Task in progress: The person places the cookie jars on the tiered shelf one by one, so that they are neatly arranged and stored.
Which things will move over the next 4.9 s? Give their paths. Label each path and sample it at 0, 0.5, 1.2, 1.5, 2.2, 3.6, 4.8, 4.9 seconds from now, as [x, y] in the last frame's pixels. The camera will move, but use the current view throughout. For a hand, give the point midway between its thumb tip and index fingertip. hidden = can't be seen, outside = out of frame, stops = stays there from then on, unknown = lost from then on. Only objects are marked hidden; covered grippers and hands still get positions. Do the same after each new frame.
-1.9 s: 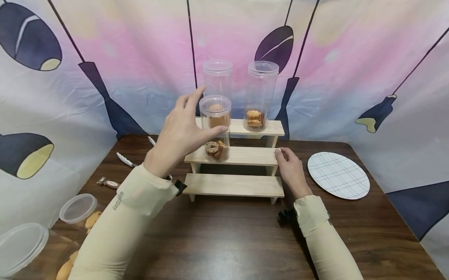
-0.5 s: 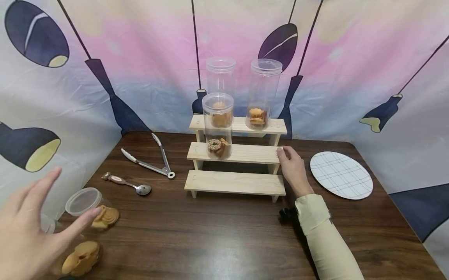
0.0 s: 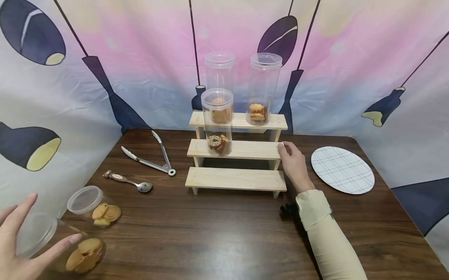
tall clear jar of round golden cookies: [63, 246] [63, 246] [63, 246] [63, 246] [62, 247] [99, 216] [215, 178] [220, 174]
left hand: [50, 208] [48, 213] [40, 221] [40, 223] [42, 221] [90, 196] [218, 163] [224, 159]

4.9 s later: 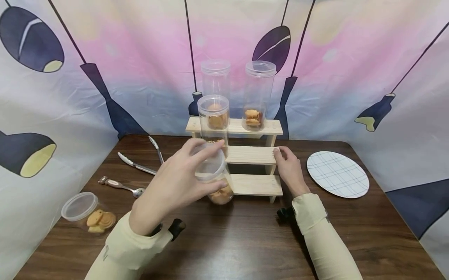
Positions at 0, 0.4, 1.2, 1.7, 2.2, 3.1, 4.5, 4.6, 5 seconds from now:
tall clear jar of round golden cookies: [215, 177] [237, 158] [257, 138] [256, 135] [255, 133] stops
left hand: [220, 163] [243, 148] [264, 122] [265, 116] [265, 111] [267, 108] [264, 121] [255, 128] [180, 159]

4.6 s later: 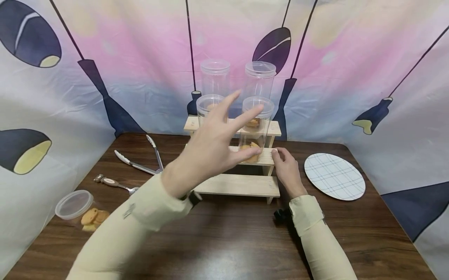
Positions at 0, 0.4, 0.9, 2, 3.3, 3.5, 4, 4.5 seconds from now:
short clear jar of cookies: [83, 212] [83, 212] [83, 212] [86, 211] [130, 181] [166, 172] [206, 166] [212, 170]
left hand: [255, 129] [179, 158] [97, 187] [81, 197] [131, 174] [166, 167] [208, 160] [215, 164]

